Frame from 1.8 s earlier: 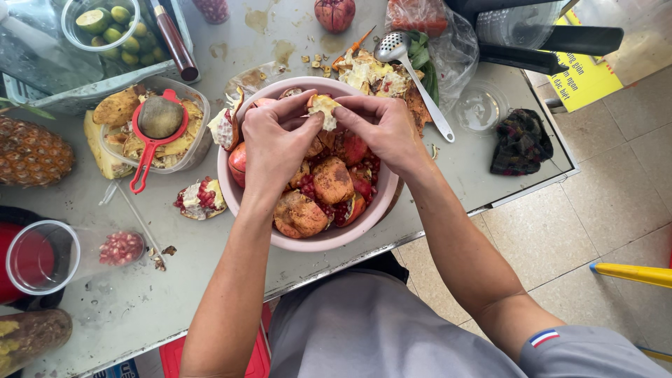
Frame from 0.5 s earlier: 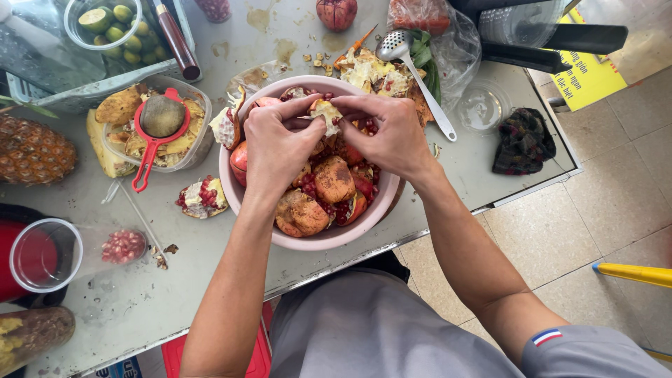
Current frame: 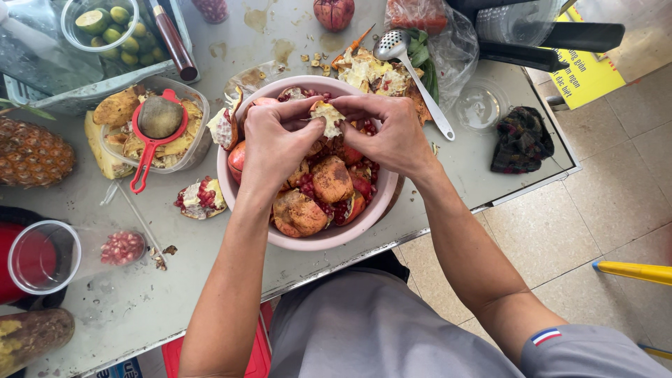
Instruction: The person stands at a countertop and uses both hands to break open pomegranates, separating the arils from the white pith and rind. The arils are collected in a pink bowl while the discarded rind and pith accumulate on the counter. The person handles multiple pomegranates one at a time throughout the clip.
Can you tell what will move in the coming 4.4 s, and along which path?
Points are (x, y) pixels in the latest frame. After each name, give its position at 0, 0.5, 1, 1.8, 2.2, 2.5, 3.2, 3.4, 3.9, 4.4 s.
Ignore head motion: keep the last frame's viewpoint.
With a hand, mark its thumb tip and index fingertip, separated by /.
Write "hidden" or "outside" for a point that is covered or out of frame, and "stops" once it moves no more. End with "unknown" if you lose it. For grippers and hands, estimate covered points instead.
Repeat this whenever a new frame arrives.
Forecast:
small pale pomegranate rind piece: (328, 117) (324, 111) (324, 108) (330, 109) (333, 102) (335, 102) (349, 87) hidden hidden hidden
left hand: (321, 119)/(320, 94) (318, 117)/(316, 97) (320, 99)/(310, 99) (328, 108)/(321, 100) (332, 104)/(321, 90) (334, 103)/(324, 87) (347, 97)/(338, 75) (344, 94)/(330, 75) (331, 87)/(331, 78) (332, 86)/(330, 74)
right hand: (342, 128)/(334, 102) (353, 123)/(338, 95) (342, 120)/(339, 95) (346, 104)/(338, 96) (353, 102)/(345, 90) (358, 103)/(352, 92) (359, 100)/(357, 87) (386, 60)/(387, 47) (410, 87)/(410, 75) (350, 158)/(337, 113)

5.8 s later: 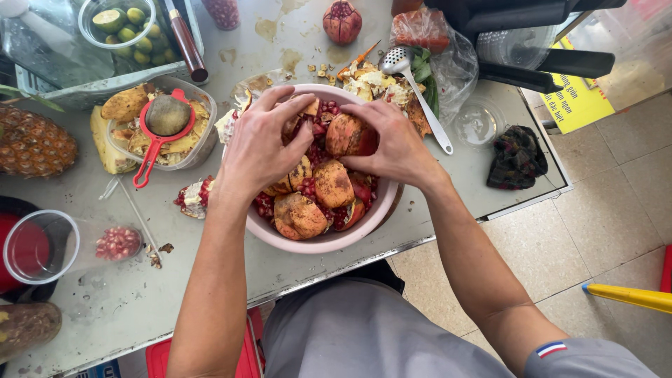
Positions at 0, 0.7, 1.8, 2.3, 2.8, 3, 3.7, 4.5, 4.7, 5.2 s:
pomegranate chunk with exposed red arils: (350, 136) (365, 131) (335, 148) (316, 142) (307, 143) (309, 143) (329, 144) (325, 135) stops
orange-skinned pomegranate half: (301, 113) hidden (323, 107) stops
pomegranate wedge with rind: hidden hidden hidden (353, 128) (349, 138) (359, 151) hidden hidden hidden hidden
yellow strip of pith and rind: hidden hidden hidden hidden hidden hidden (336, 148) (330, 141) (329, 143) (338, 133)
left hand: (308, 128)/(309, 95) (328, 120)/(347, 98) (320, 117)/(323, 131) (285, 118)/(307, 122) (303, 115)/(306, 126) (296, 111)/(305, 126) (316, 102)/(324, 121) (284, 101)/(308, 117) (281, 100)/(310, 120) (311, 96)/(314, 111)
right hand: (344, 163)/(340, 107) (392, 127)/(368, 106) (336, 128)/(327, 125) (368, 106)/(345, 114) (362, 139)/(337, 124) (372, 168)/(340, 136) (345, 153)/(334, 129) (362, 148)/(357, 135) (343, 149)/(330, 128) (346, 129)/(341, 121)

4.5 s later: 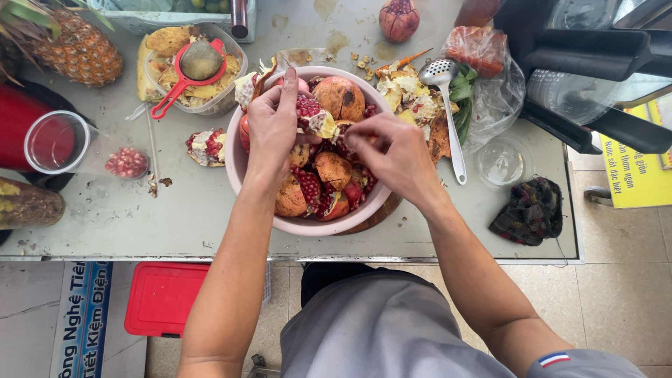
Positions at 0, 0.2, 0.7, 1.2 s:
yellow strip of pith and rind: (324, 125) (323, 127) (332, 119) (349, 116)
left hand: (289, 73)/(311, 96) (287, 71)/(313, 100) (312, 75)/(318, 92) (339, 123)/(344, 99)
right hand: (350, 141)/(351, 127) (332, 136)/(329, 114) (340, 117)/(338, 109) (363, 106)/(364, 95)

